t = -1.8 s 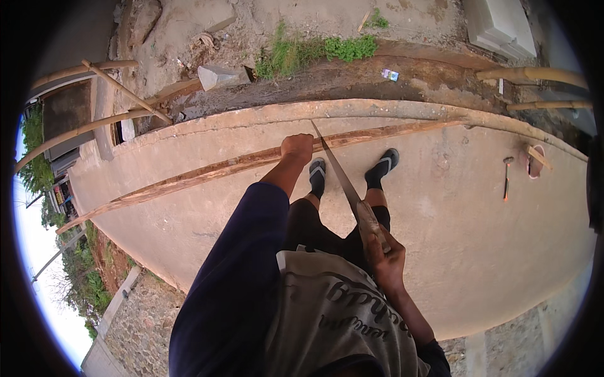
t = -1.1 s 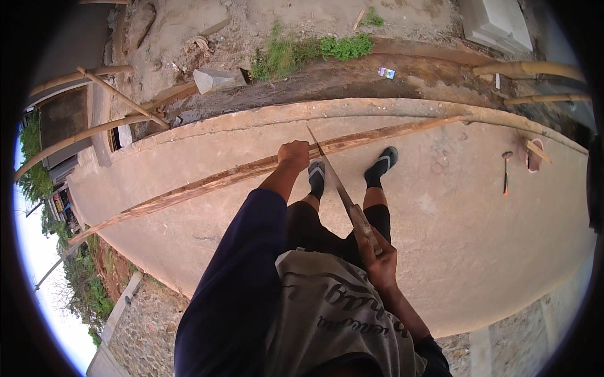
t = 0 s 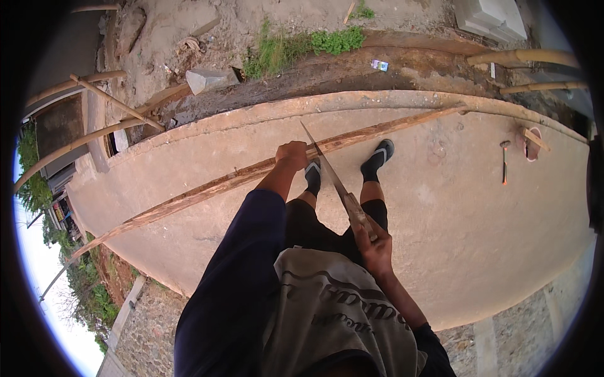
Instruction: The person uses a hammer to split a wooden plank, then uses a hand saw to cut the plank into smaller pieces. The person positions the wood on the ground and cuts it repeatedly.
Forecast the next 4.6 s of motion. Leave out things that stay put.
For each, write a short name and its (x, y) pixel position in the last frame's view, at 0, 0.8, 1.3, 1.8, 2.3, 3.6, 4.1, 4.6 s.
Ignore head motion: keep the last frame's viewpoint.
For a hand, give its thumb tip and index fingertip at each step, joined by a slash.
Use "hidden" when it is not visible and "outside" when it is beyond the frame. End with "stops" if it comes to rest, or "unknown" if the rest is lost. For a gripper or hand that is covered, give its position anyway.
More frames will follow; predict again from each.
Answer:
long wooden plank: (226, 182) (226, 174) (238, 193) (211, 194) (196, 199) (296, 148) (272, 117) (321, 1)
shorter wooden plank piece: hidden hidden hidden hidden hidden (416, 178) (419, 184) (429, 171)
hand saw: (340, 187) (345, 190) (332, 159) (452, 188) (432, 162) (426, 150) stops
left hand: (304, 160)/(305, 153) (302, 149)/(304, 144) (308, 159)/(310, 152) (303, 159)/(302, 151) (303, 148)/(300, 139) (341, 153)/(342, 151) (336, 113)/(339, 107) (405, 36)/(406, 38)
right hand: (356, 218)/(358, 209) (359, 213)/(360, 204) (345, 192)/(349, 181) (441, 196)/(451, 195) (405, 165)/(420, 151) (427, 192)/(433, 186) (419, 215)/(427, 217) (422, 203)/(430, 207)

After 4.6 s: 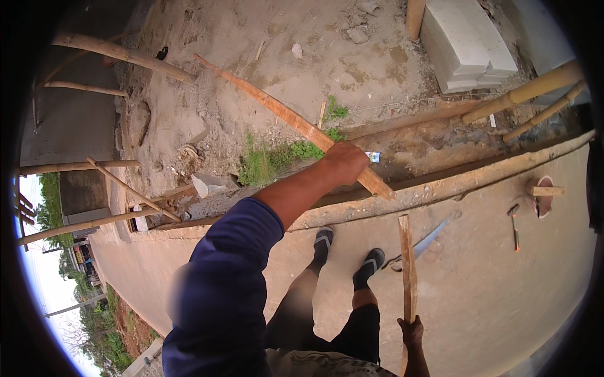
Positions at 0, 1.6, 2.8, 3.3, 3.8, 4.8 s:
long wooden plank: (283, 113) (283, 42) stops
shorter wooden plank piece: (410, 287) (444, 211) (532, 209) (542, 202) hidden hidden
left hand: (353, 167)/(356, 168) (436, 228)/(422, 226) (455, 93)/(450, 87) (505, 179)/(513, 174) unknown
right hand: (398, 322)/(408, 323) (418, 268)/(415, 258) (550, 239)/(548, 231) (575, 238)/(578, 234) (476, 351)/(476, 357) unknown

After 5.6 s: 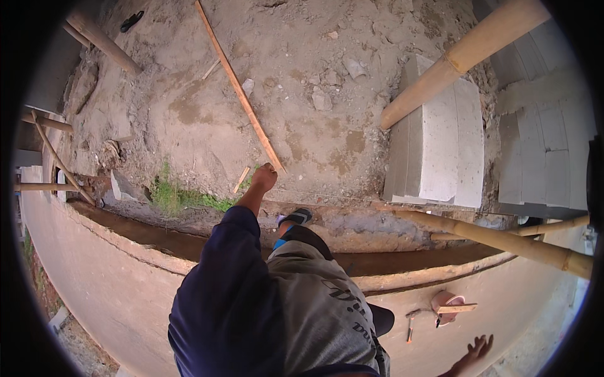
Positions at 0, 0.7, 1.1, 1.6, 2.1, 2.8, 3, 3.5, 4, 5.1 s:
long wooden plank: (236, 85) (245, 97) (306, 139) (359, 161) (486, 174) (471, 284) (461, 264) (434, 239) (424, 238) (474, 233)
left hand: (273, 172)/(270, 170) (280, 159)/(270, 160) (361, 231)/(358, 230) (331, 165)/(336, 157) (417, 309)/(432, 304) (461, 279)/(465, 264) (437, 257)/(444, 238) (325, 243)/(333, 227) (321, 245)/(324, 239) (427, 242)/(423, 239)
right hand: (483, 339)/(488, 337) (359, 286)/(363, 280) (341, 214)/(349, 204) (395, 264)/(406, 254) (353, 258)/(364, 251) (399, 253)/(406, 255) (391, 241)/(397, 239) (389, 229)/(391, 224) (388, 230)/(388, 233) (454, 248)/(449, 251)

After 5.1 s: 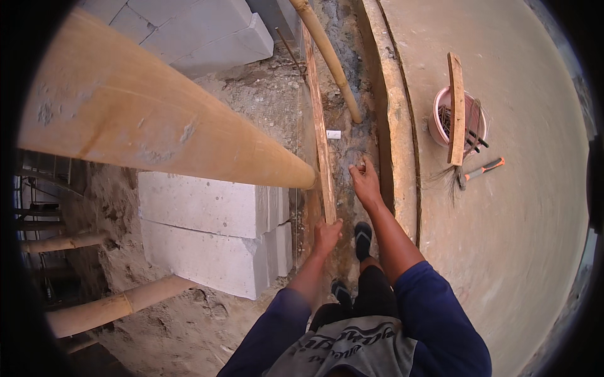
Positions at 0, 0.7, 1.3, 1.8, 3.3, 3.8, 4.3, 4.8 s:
long wooden plank: (319, 127) (323, 131) (323, 124) (337, 141) (280, 331) (321, 369) (318, 347) (285, 285)
left hand: (339, 221)/(336, 223) (340, 221)/(335, 220) (337, 233)/(334, 233) (346, 243)/(342, 238) (309, 344)/(309, 328) (340, 335)/(335, 318) (337, 305)/(327, 295) (276, 286)/(257, 252)
right hand: (347, 167)/(359, 160) (323, 201)/(324, 195) (322, 208)/(324, 199) (336, 212)/(343, 206) unknown

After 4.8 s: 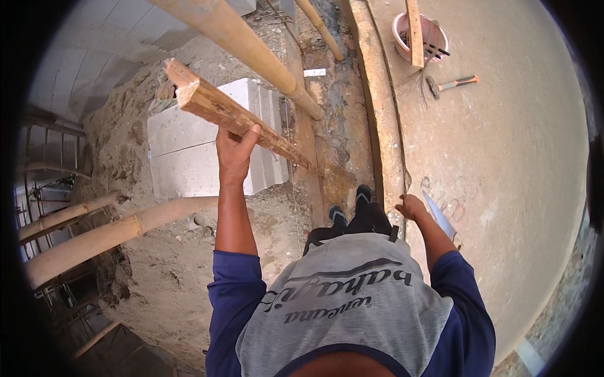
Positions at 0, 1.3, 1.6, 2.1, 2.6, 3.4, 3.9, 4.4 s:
long wooden plank: (264, 135) (246, 113) (240, 136) (234, 156) (229, 215) (260, 185) (255, 191) (253, 193)
hammer with orange and black handle: (452, 85) (452, 85) (452, 85) (443, 145) (416, 220) (380, 232) (259, 205) (269, 204)
left hand: (256, 129)/(243, 112) (166, 110)/(163, 107) (151, 133)/(153, 134) (155, 176)/(148, 174) (127, 293)/(126, 288) (204, 216)/(205, 210) stops
right hand: (396, 208)/(403, 199) (462, 105)/(460, 92) (455, 90)/(453, 85) (441, 145)/(445, 149) (416, 212)/(419, 216) (389, 232)/(392, 232) (271, 216)/(281, 212) (274, 208)/(284, 203)

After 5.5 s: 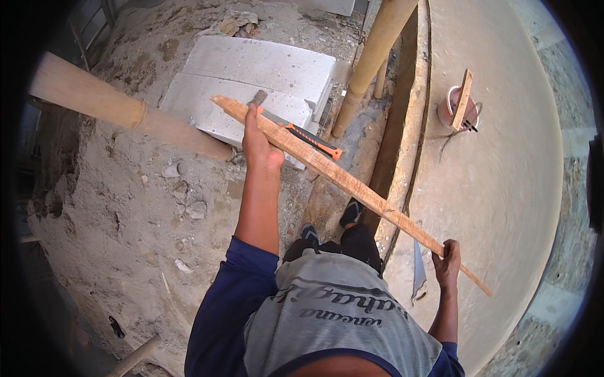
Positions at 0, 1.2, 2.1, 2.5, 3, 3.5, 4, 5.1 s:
long wooden plank: (351, 186) (393, 134) (402, 90) (476, 133) (435, 107) (375, 91) (355, 117) (356, 95)
left hand: (250, 110)/(262, 117) (401, 190)/(396, 192) (385, 185)/(379, 178) (409, 137)/(401, 108) (363, 194)/(357, 182) (333, 208)/(324, 199) (310, 258)/(304, 256) (352, 169)/(346, 169)
right hand: (435, 256)/(443, 246) (389, 101)/(384, 106) (405, 109)/(409, 103) (523, 150)/(524, 148) (451, 87)/(449, 83) (384, 82)/(383, 79) (362, 116)/(359, 112) (365, 162)/(364, 153)

